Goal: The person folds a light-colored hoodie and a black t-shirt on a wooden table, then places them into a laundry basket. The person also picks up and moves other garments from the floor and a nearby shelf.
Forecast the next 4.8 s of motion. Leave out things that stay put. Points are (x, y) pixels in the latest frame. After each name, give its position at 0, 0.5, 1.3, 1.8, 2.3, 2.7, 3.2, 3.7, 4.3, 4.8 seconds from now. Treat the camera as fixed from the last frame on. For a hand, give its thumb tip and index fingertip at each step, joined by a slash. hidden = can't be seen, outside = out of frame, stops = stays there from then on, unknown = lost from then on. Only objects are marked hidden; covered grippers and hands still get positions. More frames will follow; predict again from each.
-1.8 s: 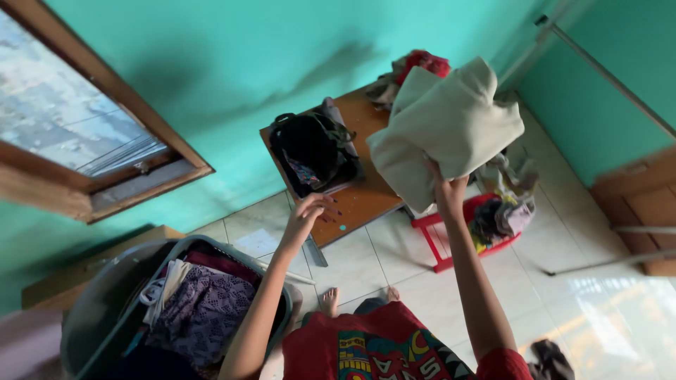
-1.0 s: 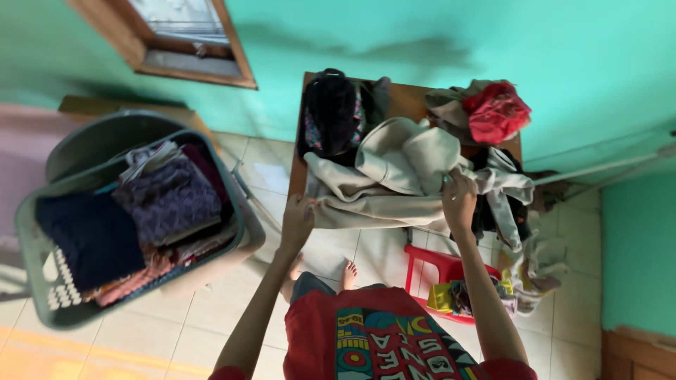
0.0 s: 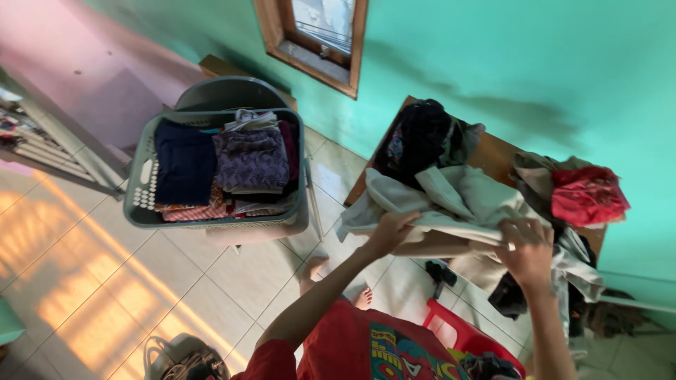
cream hoodie: (449, 216) (464, 212) (445, 204) (470, 202) (475, 207) (474, 211) (467, 218) (590, 183) (570, 213) (489, 231)
left hand: (412, 225)/(417, 213) (408, 199)/(408, 189) (405, 205)/(410, 202) (394, 136)/(400, 139) (398, 139)/(404, 140) (419, 131)/(422, 145) (388, 213)/(392, 197) (455, 55)/(459, 55) (448, 120)/(441, 122) (376, 219)/(373, 212)
right hand: (496, 244)/(499, 231) (548, 188)/(557, 171) (495, 202)/(500, 196) (644, 223)/(655, 226) (446, 267)/(461, 253) (587, 252)/(576, 238) (521, 254)/(528, 257) outside outside (580, 336)/(582, 330)

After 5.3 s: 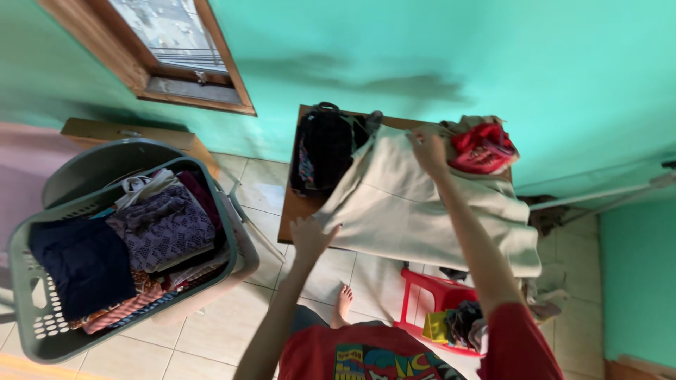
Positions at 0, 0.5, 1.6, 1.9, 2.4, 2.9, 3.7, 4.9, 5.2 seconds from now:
cream hoodie: (417, 206) (420, 205) (445, 220) (447, 222) (454, 222) (451, 223) (450, 223) (436, 218) (429, 215)
left hand: (338, 225)/(316, 225) (337, 227)/(319, 228) (335, 225)/(315, 225) (380, 247)/(394, 230) (370, 197)/(381, 189) (393, 241)/(413, 222) (353, 230)/(357, 216) (388, 187)/(398, 170) (393, 163)/(391, 141)
right hand: (410, 133)/(413, 131) (455, 149)/(454, 151) (595, 215)/(607, 207) (609, 249)/(639, 244) (620, 250)/(645, 217) (646, 260)/(654, 262) (638, 257)/(640, 278) (512, 215)/(509, 208) (515, 211)/(521, 196)

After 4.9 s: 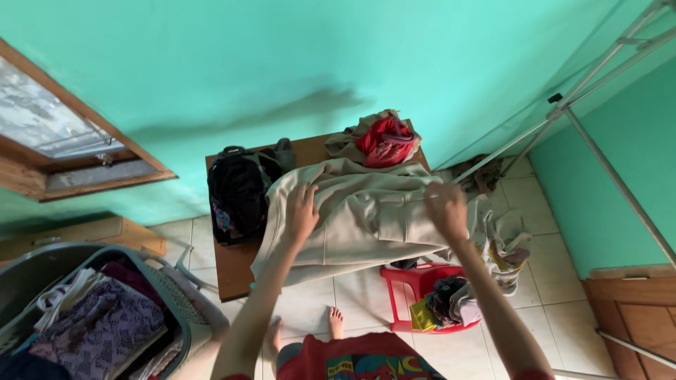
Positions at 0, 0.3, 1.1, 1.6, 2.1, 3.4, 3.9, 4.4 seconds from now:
cream hoodie: (364, 220) (359, 218) (356, 209) (356, 194) (343, 215) (341, 212) (335, 210) (334, 207)
left hand: (312, 206)/(314, 187) (311, 181)/(301, 162) (303, 179)/(298, 166) (279, 147)/(274, 143) (266, 168)/(269, 172) (263, 149)/(265, 141) (250, 151)/(263, 149) (242, 150)/(255, 147)
right hand: (427, 193)/(423, 187) (429, 187)/(431, 172) (443, 152)/(447, 149) (445, 120)/(439, 114) (353, 124)/(348, 111) (328, 165)/(323, 169) (355, 174)/(353, 163) (379, 164)/(385, 154)

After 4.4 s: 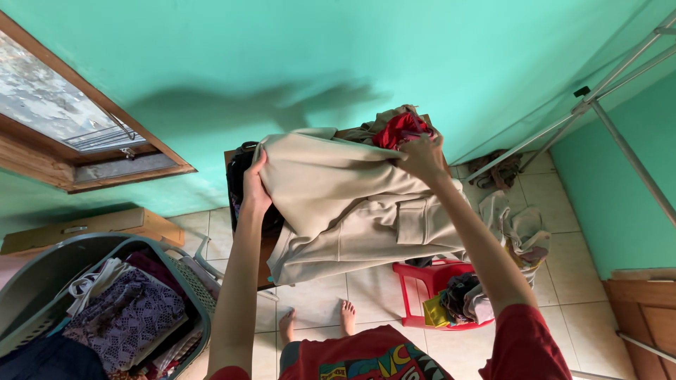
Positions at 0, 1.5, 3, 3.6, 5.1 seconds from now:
cream hoodie: (351, 206) (359, 211) (365, 209) (373, 218) (387, 211)
left hand: (261, 149)/(274, 145) (311, 218)/(311, 205) (274, 179)/(279, 178) (339, 218)/(351, 195) (307, 201)/(313, 176)
right hand: (396, 162)/(403, 153) (382, 144)/(376, 139) (530, 277)/(538, 258) (479, 342)/(468, 336) (494, 194)/(495, 166)

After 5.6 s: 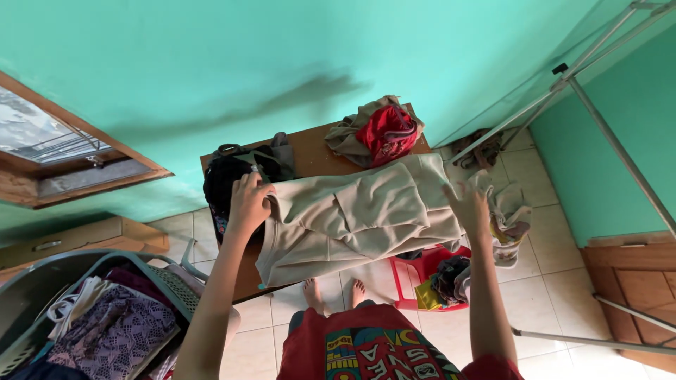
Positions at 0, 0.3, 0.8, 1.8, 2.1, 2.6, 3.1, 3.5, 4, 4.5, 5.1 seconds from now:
cream hoodie: (357, 220) (355, 219) (349, 219) (389, 223) (393, 218) (390, 221) (397, 216) (385, 219) (338, 237) (340, 235) (331, 259)
left hand: (264, 200)/(270, 193) (271, 200)/(272, 193) (259, 193)/(262, 192) (293, 190)/(297, 186) (338, 222)/(339, 197) (347, 217)/(348, 201) (335, 218)/(332, 208) (311, 231)/(312, 221) (302, 235)/(315, 230) (300, 247)/(285, 230) (275, 266)/(308, 245)
right hand: (442, 186)/(459, 182) (420, 199)/(458, 185) (412, 211)/(426, 192) (472, 208)/(481, 195) (472, 211)/(483, 194) (459, 214)/(479, 190) (468, 197)/(482, 170) (437, 197)/(455, 159) (343, 243)/(352, 209) (370, 220)/(391, 196) (329, 297)/(319, 279)

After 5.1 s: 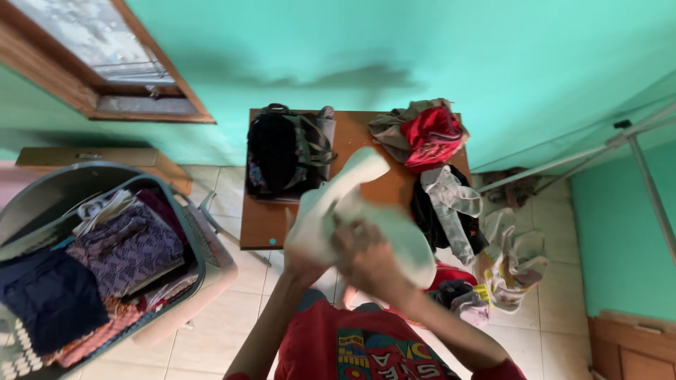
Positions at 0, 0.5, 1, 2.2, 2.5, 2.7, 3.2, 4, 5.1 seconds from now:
cream hoodie: (359, 216) (269, 254) (103, 273) (103, 250) stops
left hand: (297, 218)/(330, 211) (213, 264)/(244, 238) (96, 317)/(115, 295) outside/(286, 378) outside outside outside outside outside
right hand: (340, 260)/(336, 239) (316, 243)/(323, 225) (145, 253)/(156, 205) outside outside outside outside outside outside

